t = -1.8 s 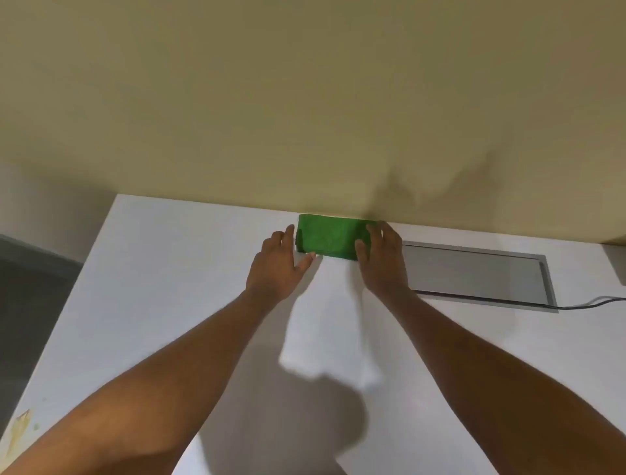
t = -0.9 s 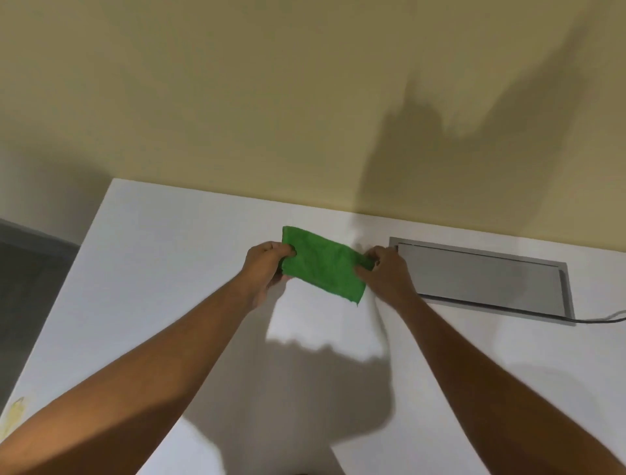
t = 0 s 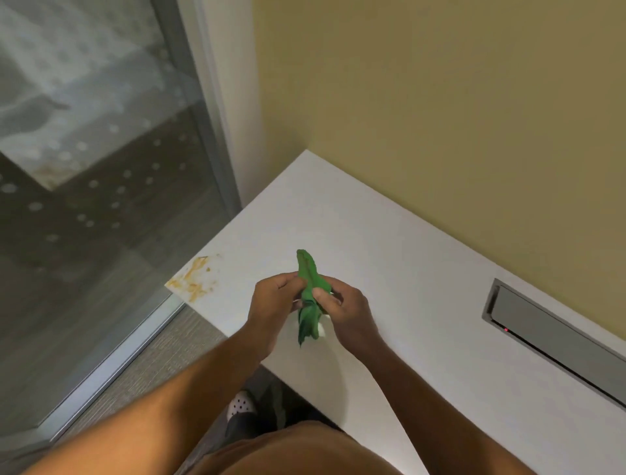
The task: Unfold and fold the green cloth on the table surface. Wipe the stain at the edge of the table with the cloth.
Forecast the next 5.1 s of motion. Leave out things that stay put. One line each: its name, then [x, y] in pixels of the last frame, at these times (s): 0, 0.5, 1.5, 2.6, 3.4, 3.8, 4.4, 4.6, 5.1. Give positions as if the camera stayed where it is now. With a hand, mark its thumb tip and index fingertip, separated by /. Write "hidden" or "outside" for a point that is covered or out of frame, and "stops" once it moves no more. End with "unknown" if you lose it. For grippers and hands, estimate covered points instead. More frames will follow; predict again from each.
green cloth: [311, 297] [255, 266] [250, 276] [220, 276] [232, 291] [213, 282] [198, 281] [213, 302] [202, 270]
left hand: [304, 281]/[317, 281] [218, 257]/[224, 249] [248, 339]/[237, 316] [258, 319]/[219, 326] [277, 327]/[234, 332] [278, 330]/[235, 333] [290, 331]/[250, 327] stops
right hand: [317, 290]/[308, 283] [289, 243]/[283, 248] [227, 279]/[239, 250] [193, 288]/[185, 259] [216, 304]/[195, 288] [188, 295]/[175, 271] [176, 295]/[156, 279] [195, 321]/[173, 304] [170, 274]/[177, 260]

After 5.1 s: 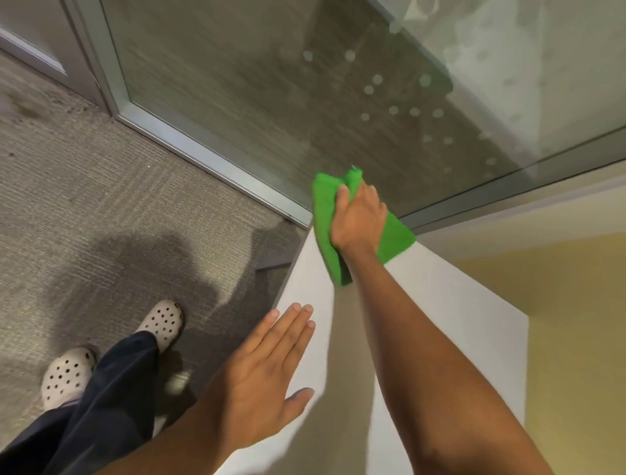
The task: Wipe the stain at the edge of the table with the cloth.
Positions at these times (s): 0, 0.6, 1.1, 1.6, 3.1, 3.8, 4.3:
green cloth: [356, 224] [340, 244] [344, 222] [338, 232] [331, 226] [320, 264] [354, 219]
right hand: [348, 187]/[358, 190] [313, 228]/[330, 196] [320, 191]/[338, 169] [307, 216]/[324, 184] [301, 216]/[316, 212] [289, 274]/[290, 255] [345, 183]/[345, 207]

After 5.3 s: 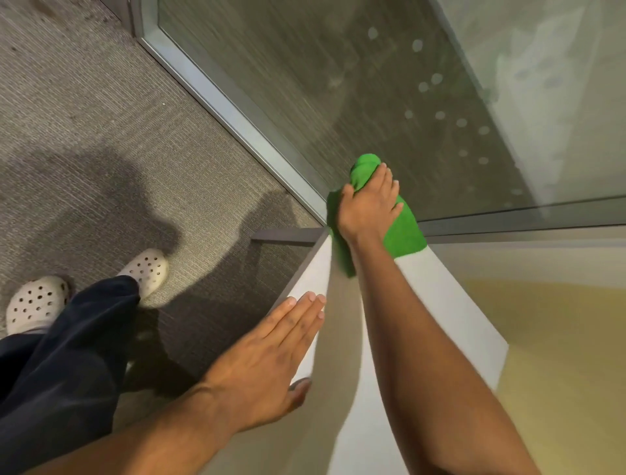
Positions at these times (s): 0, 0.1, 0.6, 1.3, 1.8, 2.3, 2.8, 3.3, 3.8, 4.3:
green cloth: [376, 217] [375, 212] [374, 213] [356, 218] [378, 239] [368, 212] [345, 245] [379, 212] [352, 282] [346, 303]
left hand: [309, 362]/[319, 303] [293, 359]/[315, 309] [306, 363]/[307, 306] [311, 371]/[316, 303] [316, 373]/[320, 303] [316, 370]/[318, 304] [319, 373]/[320, 304] [312, 367]/[321, 308] [291, 360]/[303, 334] [291, 280]/[308, 261]
right hand: [349, 187]/[384, 168] [359, 175]/[382, 167] [356, 180]/[375, 173] [331, 217]/[339, 209] [355, 227]/[383, 205] [351, 186]/[369, 167] [309, 246]/[310, 225] [375, 185]/[379, 196] [326, 275]/[353, 247] [302, 297]/[337, 260]

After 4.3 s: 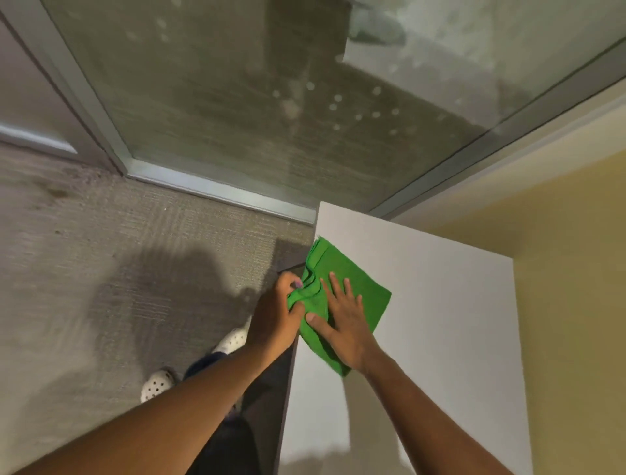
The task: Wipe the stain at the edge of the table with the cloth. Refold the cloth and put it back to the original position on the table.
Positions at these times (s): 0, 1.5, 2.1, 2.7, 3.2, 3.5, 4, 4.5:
green cloth: [338, 303] [364, 314] [354, 316] [430, 366] outside outside outside outside
left hand: [296, 306]/[300, 289] [334, 288]/[341, 290] [341, 288]/[339, 274] [441, 331]/[444, 328] [481, 456]/[500, 453] outside/[522, 467] [522, 464]/[536, 456] [521, 470]/[532, 468]
right hand: [308, 313]/[323, 276] [400, 353]/[398, 342] [382, 332]/[391, 324] [450, 411]/[446, 404] outside outside outside outside

